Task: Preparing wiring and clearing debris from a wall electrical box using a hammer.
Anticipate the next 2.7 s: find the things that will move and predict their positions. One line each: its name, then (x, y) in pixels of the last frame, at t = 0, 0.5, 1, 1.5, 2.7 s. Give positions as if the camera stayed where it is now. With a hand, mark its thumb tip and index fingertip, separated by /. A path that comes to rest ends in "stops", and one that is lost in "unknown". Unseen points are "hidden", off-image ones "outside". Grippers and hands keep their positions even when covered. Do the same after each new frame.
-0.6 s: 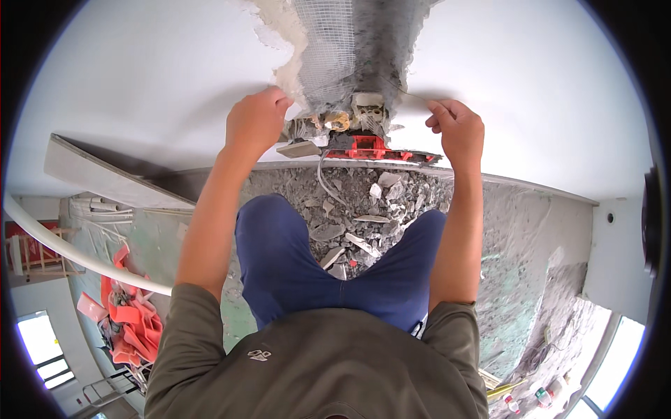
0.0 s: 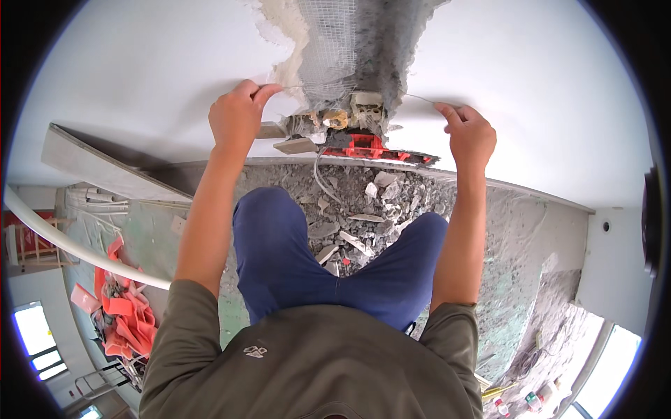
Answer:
left hand: (278, 88)/(257, 101) (269, 111)/(264, 116) (308, 121)/(308, 111) (274, 95)/(293, 91) (257, 132)/(256, 131)
right hand: (440, 104)/(447, 119) (439, 127)/(445, 128) (405, 145)/(414, 122) (444, 106)/(427, 100) (432, 174)/(421, 171)

